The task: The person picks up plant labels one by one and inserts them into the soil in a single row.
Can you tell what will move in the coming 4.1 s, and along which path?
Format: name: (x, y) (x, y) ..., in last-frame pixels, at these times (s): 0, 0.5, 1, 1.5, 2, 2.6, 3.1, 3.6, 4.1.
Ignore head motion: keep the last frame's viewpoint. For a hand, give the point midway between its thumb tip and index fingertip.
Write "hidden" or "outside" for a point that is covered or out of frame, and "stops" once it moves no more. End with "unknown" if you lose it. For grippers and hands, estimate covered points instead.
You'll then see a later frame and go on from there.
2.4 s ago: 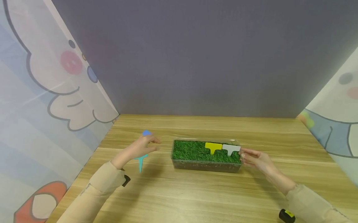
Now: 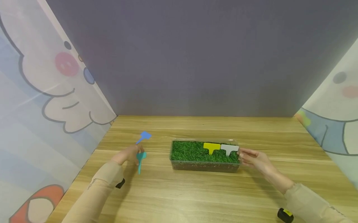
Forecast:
teal T-shaped plant label: (140, 159) (141, 158) (141, 158) (140, 158) (142, 157) (145, 154) (150, 148) (155, 142) (162, 136)
left hand: (138, 162) (138, 162) (137, 163) (136, 158) (138, 155) (141, 151) (146, 145) (152, 139) (160, 133)

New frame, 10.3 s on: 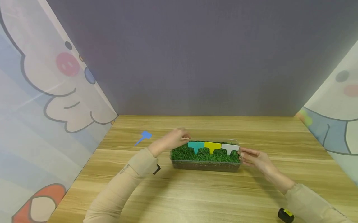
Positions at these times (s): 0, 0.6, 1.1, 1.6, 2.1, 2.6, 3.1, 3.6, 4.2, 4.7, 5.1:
left hand: (189, 142) (174, 142) (161, 140) (150, 136) (147, 136) (146, 136) (146, 137) (147, 138) (144, 140) stops

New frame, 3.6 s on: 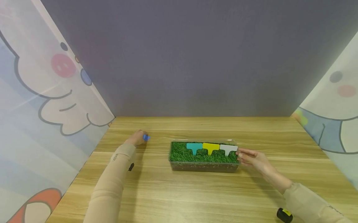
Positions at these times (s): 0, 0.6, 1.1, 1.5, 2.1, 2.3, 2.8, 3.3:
left hand: (144, 139) (142, 142) (142, 142) (141, 142) (141, 144) (140, 145) (139, 144) (140, 139)

